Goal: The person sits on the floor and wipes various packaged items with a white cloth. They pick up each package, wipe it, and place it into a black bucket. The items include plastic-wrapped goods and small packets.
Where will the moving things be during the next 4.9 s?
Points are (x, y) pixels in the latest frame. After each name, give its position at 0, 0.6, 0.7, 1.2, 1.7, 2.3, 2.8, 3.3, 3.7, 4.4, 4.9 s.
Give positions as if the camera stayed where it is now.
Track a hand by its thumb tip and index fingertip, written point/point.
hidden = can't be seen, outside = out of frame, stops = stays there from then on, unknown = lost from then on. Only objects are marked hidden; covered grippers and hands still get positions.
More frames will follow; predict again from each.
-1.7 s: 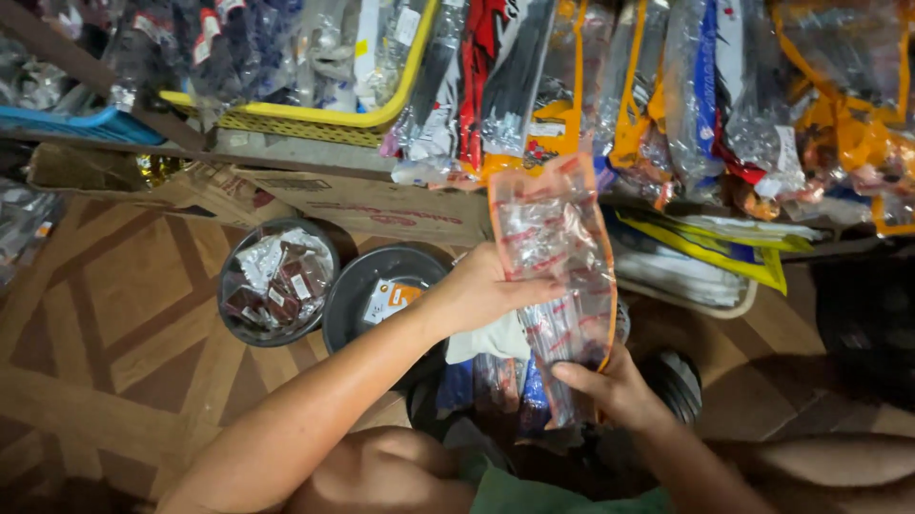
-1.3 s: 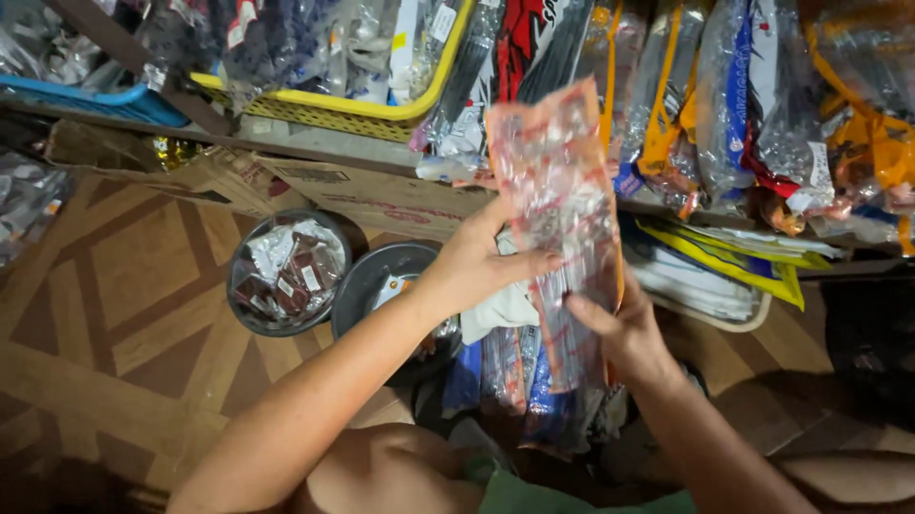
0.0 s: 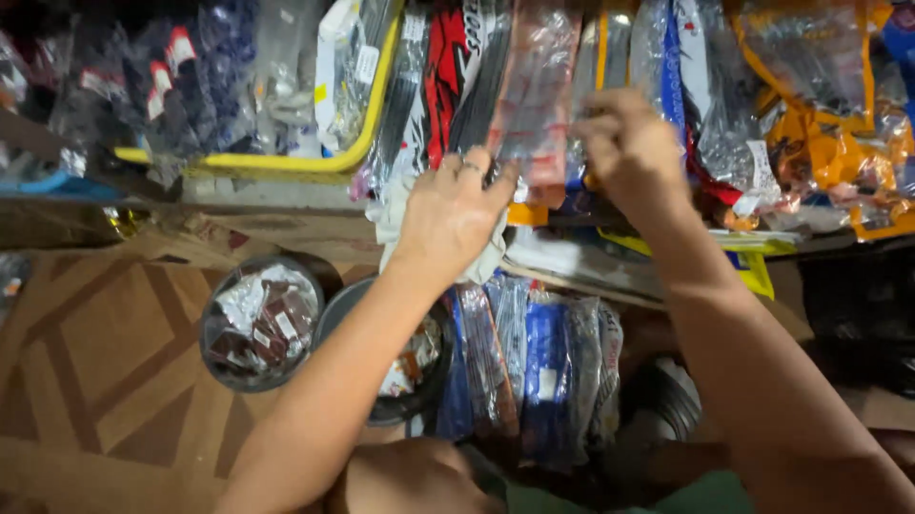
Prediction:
white cloth: (479, 260) (400, 212) (405, 218) (448, 316) (429, 371) (474, 327) (489, 303) (518, 294) (464, 264) (532, 339) (493, 331)
clear spoke packet with red print: (536, 97) (529, 90) (529, 111) (532, 183) stops
orange-edged spoke packet: (486, 357) (486, 357) (486, 357) (486, 357) (475, 340) (557, 325) (569, 311) (579, 312) (528, 294) (565, 326) (534, 346)
left hand: (497, 168)/(506, 162) (496, 162)/(494, 173) (500, 163)/(500, 171) (464, 266)/(437, 266) (407, 382)/(402, 366) (469, 314)/(471, 300) (546, 309)/(528, 297) (547, 310)/(536, 292) (465, 267)/(457, 257) (579, 331)/(570, 331) (503, 320)/(497, 309)
right hand: (580, 138)/(575, 108) (546, 181)/(544, 185) (549, 185)/(545, 187) (553, 381)/(570, 391) (493, 388)/(513, 398) (626, 325)/(610, 346) (613, 325)/(598, 345) (611, 342)/(603, 350) (593, 367)/(565, 364) (608, 367)/(628, 340) (539, 411)/(561, 351)

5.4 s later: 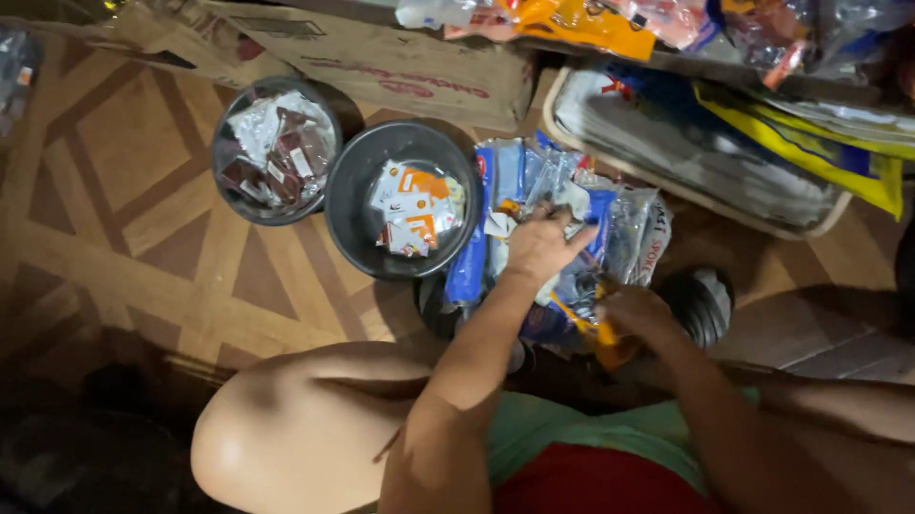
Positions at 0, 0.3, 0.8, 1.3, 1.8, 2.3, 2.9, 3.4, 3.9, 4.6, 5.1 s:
white cloth: (550, 228) (502, 265) (441, 276) (403, 294) (541, 294) (577, 230) (503, 176) (451, 281) (448, 276) (539, 296) (542, 211)
orange-edged spoke packet: (575, 293) (584, 278) (593, 231) (565, 234) stops
blue spoke packet with frosted back: (469, 243) (469, 243) (469, 243) (469, 243) (543, 179) (555, 229) (565, 239) (572, 212) (580, 210) (562, 192) hidden
clear spoke packet with light blue stripe: (508, 171) (508, 171) (508, 171) (508, 171) (508, 171) (508, 171) (508, 171) (508, 171) (508, 171) (496, 198) (591, 223)
left hand: (587, 233)/(565, 222) (517, 227)/(511, 222) (500, 268)/(490, 269) (461, 284)/(455, 292) (595, 250)/(578, 240) (622, 261)/(599, 253) (512, 177)/(497, 169) (513, 247)/(506, 250) (505, 261)/(496, 262) (571, 273)/(555, 271) (536, 165)/(525, 160)
right hand: (601, 313)/(610, 308) (621, 293)/(632, 288) (626, 284)/(633, 260) (569, 318)/(567, 301) (613, 265)/(599, 289) (610, 312)/(619, 293) (597, 271)/(596, 260) (617, 276)/(618, 258) (613, 276)/(620, 249) (586, 332)/(589, 273) (621, 287)/(613, 270)

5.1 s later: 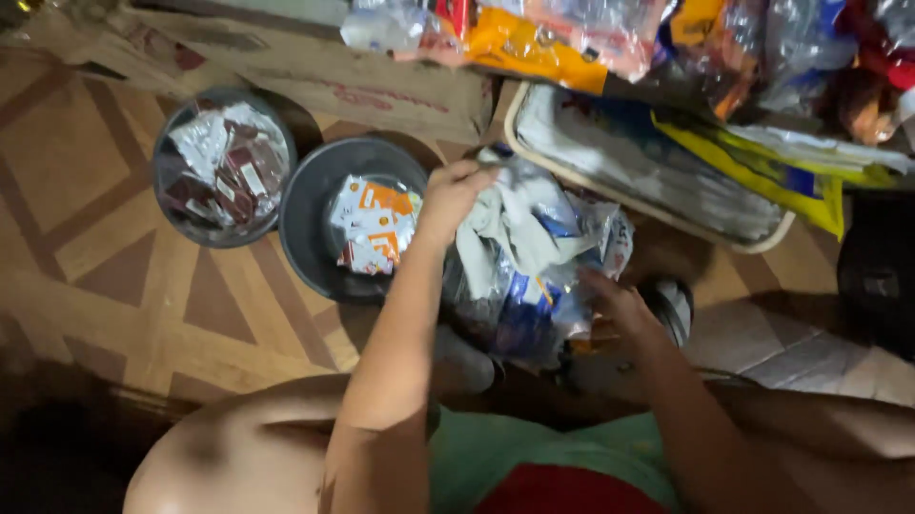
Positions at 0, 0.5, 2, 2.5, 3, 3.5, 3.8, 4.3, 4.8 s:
white cloth: (512, 226) (586, 248) (385, 308) (334, 314) (322, 317) (326, 309) (325, 313) (326, 310) (334, 303)
orange-edged spoke packet: (593, 328) (593, 328) (593, 328) (593, 328) (533, 217) (528, 208) (527, 208) (519, 206) (508, 205)
blue spoke packet with frosted back: hidden hidden (564, 215) (537, 227) (507, 240) (537, 242) (551, 243) (530, 241) (524, 245)
clear spoke packet with light blue stripe: (560, 250) (488, 232) (507, 276) (470, 261) (468, 270) (495, 275) (516, 280) (511, 275) (505, 269)
left hand: (506, 179)/(494, 173) (592, 275)/(586, 239) (417, 320)/(434, 300) (326, 318)/(344, 305) (329, 316)/(355, 295) (332, 312)/(355, 292) (333, 314)/(353, 293) (334, 313)/(346, 295) (347, 299)/(361, 277)
right hand: (589, 298)/(581, 281) (583, 289)/(589, 305) (570, 271)/(624, 235) (497, 308)/(535, 257) (521, 303)/(548, 280) (547, 311)/(564, 292) (563, 307)/(592, 291) (527, 303)/(568, 285) (524, 304)/(559, 281)

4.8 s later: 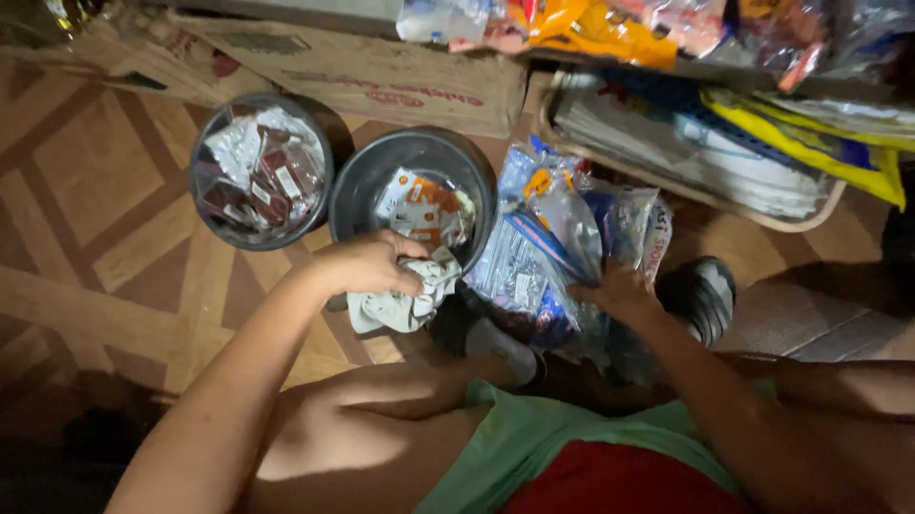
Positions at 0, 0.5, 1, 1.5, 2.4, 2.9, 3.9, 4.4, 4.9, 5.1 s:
white cloth: (403, 297) (409, 304) (404, 295) (409, 295) (402, 283) (402, 278) (591, 192) (584, 170) (575, 233) (610, 197)
orange-edged spoke packet: (550, 197) (501, 220) outside outside outside outside stops
blue spoke packet with frosted back: (572, 236) (535, 258) outside outside outside outside stops
clear spoke packet with light blue stripe: (555, 260) (534, 302) outside outside outside stops
dark blue spoke packet with clear back: (552, 317) (552, 317) (552, 317) (552, 317) (552, 317) (552, 317) (610, 268) (626, 235) (593, 201) (615, 215)
left hand: (418, 293)/(426, 271) (423, 299)/(427, 276) (415, 285)/(418, 256) (418, 283)/(421, 249) (413, 273)/(411, 239) (414, 271)/(417, 246) (588, 214)/(592, 185) (610, 189)/(595, 160) (641, 271)/(654, 248) (615, 210)/(614, 194)
right hand: (572, 295)/(604, 270) (560, 317)/(570, 297) outside outside outside (625, 142)/(646, 103) (638, 273)/(647, 273) (676, 246)/(664, 242) (651, 247)/(675, 237) (649, 237)/(673, 253)

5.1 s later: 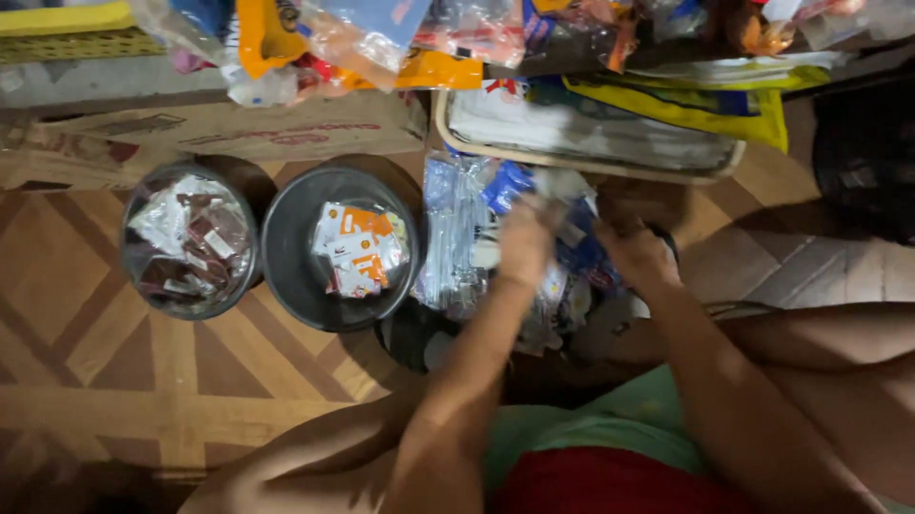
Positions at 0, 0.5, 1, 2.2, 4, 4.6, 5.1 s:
white cloth: (540, 207) (516, 253) (467, 215) (458, 273) (512, 199) (526, 241) (550, 295)
dark blue spoke packet with clear back: (558, 217) (530, 206) (539, 240) (548, 242) (563, 253) (497, 220) (525, 245)
left hand: (548, 219)/(543, 203) (575, 266)/(572, 251) (461, 211)/(457, 180) (502, 254)/(440, 248) (534, 229)/(520, 209) (573, 269)/(532, 230) (574, 331)/(583, 319)
right hand: (593, 234)/(625, 242) (590, 262)/(591, 245) (576, 288)/(566, 275) (558, 264)/(566, 270) (589, 237)/(562, 262) (584, 223)/(542, 259) (574, 240)/(550, 265)

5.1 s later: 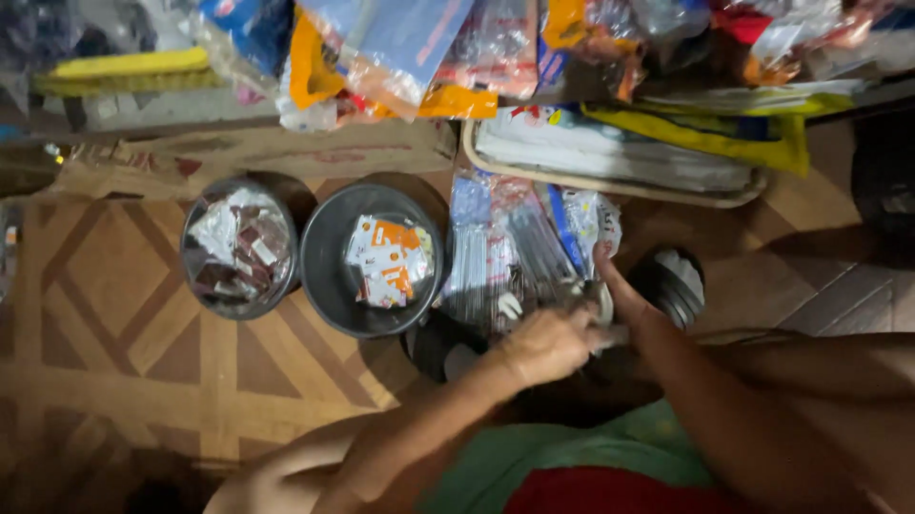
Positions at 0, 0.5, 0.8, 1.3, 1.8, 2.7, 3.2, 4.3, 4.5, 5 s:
white cloth: (572, 307) (597, 330) (538, 348) (192, 124) (245, 109) (268, 135) (280, 179) (443, 332) (437, 328) (461, 314)
blue spoke packet with frosted back: (400, 46) (400, 46) (400, 46) (400, 46) outside outside outside hidden hidden hidden
dark blue spoke packet with clear back: (550, 257) (547, 257) (544, 273) (555, 299) (577, 176) outside (478, 83) stops
left hand: (595, 344)/(604, 332) (603, 355)/(615, 353) (519, 368)/(517, 347) (387, 25)/outside outside/(340, 7) (446, 72)/outside (451, 112)/(427, 111) (484, 299)/(481, 298) (493, 315)/(486, 301) (522, 280)/(526, 268)
right hand: (600, 254)/(575, 278) (578, 313)/(557, 301) (575, 332)/(559, 327) (626, 369)/(608, 309) (590, 238)/(562, 197) outside (558, 271)/(554, 272) (528, 334)/(547, 330) (548, 331)/(554, 328) (548, 320)/(564, 320)

